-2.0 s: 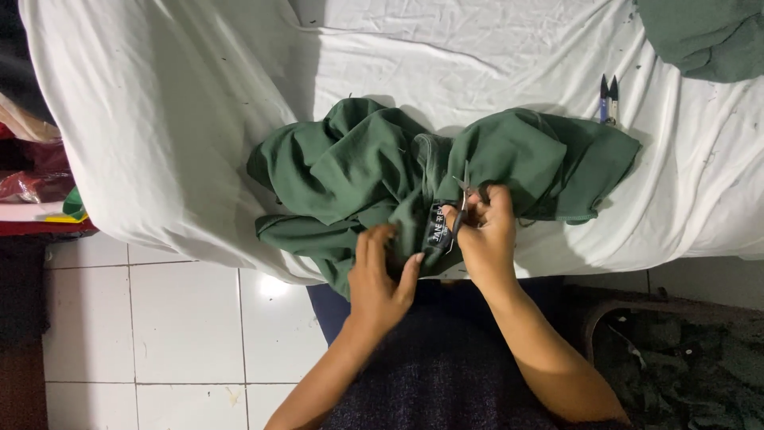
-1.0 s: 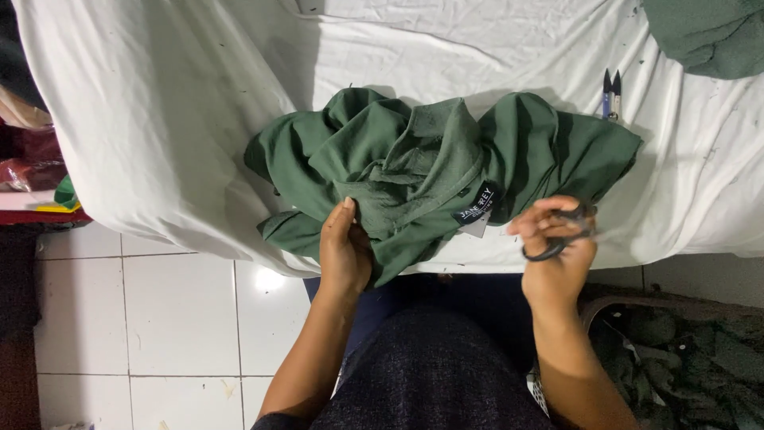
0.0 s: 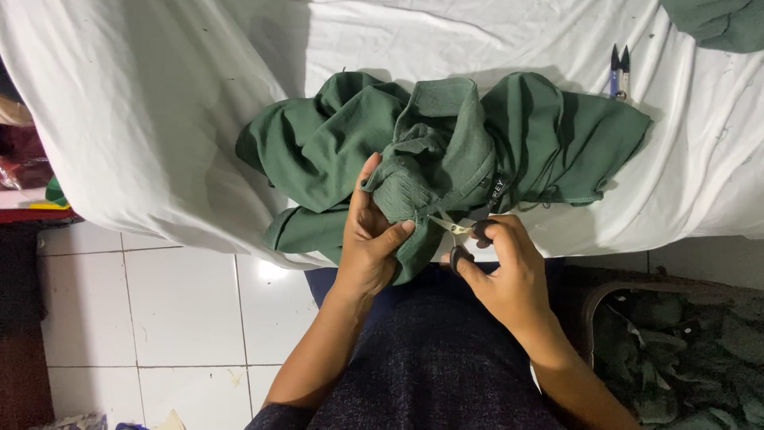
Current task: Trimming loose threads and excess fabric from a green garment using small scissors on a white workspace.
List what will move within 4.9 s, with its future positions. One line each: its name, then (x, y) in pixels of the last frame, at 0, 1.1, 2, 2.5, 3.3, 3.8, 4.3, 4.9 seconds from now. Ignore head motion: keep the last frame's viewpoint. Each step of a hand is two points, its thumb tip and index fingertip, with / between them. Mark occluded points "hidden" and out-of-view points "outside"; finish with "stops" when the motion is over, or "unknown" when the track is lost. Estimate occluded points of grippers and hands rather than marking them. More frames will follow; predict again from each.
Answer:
black-handled scissors: (462, 234) (464, 251) (476, 242) (492, 209) (482, 237) stops
left hand: (414, 220)/(372, 154) (418, 222)/(374, 164) (417, 217)/(370, 157) (422, 216)/(373, 159) (424, 208)/(351, 149) (423, 210)/(359, 154) (424, 210)/(372, 157) (429, 208)/(373, 151)
right hand: (455, 251)/(478, 241) (458, 261)/(482, 262) (469, 258)/(491, 246) (457, 211)/(492, 201) (479, 244)/(502, 240) (473, 245)/(501, 241) (471, 243)/(499, 243) (477, 239)/(498, 245)

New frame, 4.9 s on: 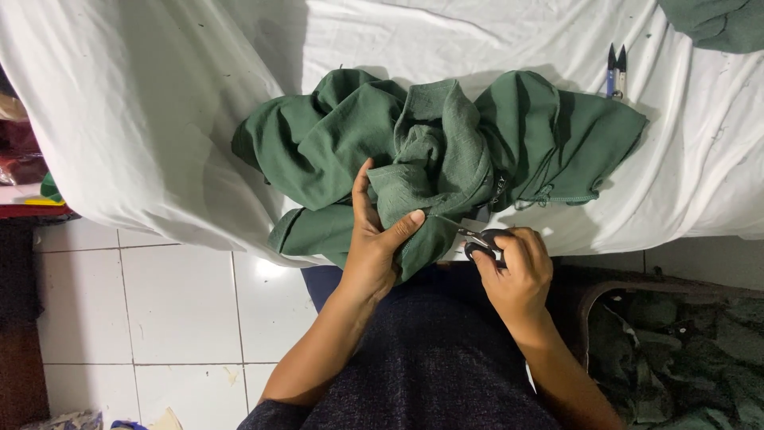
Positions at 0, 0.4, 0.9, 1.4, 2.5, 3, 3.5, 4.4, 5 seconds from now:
black-handled scissors: (475, 240) (490, 230) (477, 211) (510, 205) (528, 200) (516, 198) (502, 199) (499, 190) (505, 195)
left hand: (427, 207)/(371, 150) (425, 211)/(369, 156) (428, 213)/(377, 154) (413, 214)/(391, 195) (424, 169)/(424, 169) (427, 197)/(428, 184) (430, 145)/(431, 157) (451, 182)/(448, 172) (465, 199)/(462, 193)
right hand: (475, 239)/(496, 245) (471, 238)/(497, 238) (462, 211)/(487, 205) (489, 206)/(511, 206) (499, 203)/(513, 199) (481, 202)/(503, 193) (476, 208)/(485, 205) (476, 192)/(509, 181) (483, 188)/(518, 179)

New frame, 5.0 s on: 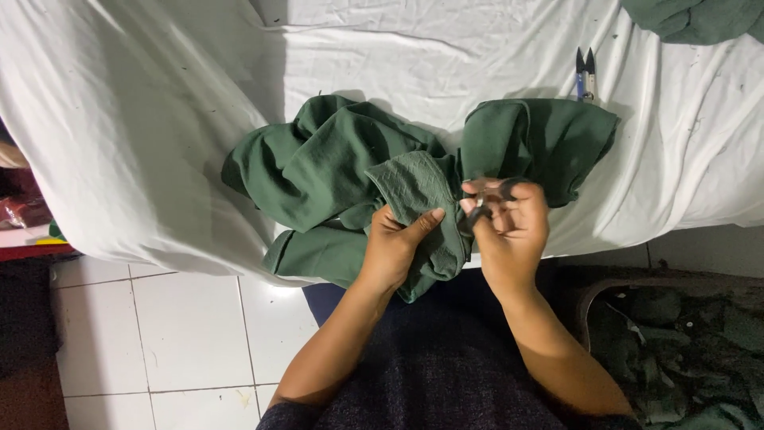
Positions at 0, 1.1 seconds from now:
black-handled scissors: (482, 203) (473, 228)
left hand: (445, 210)/(443, 204) (438, 202)/(431, 190)
right hand: (461, 198)/(492, 188) (475, 242)/(493, 239)

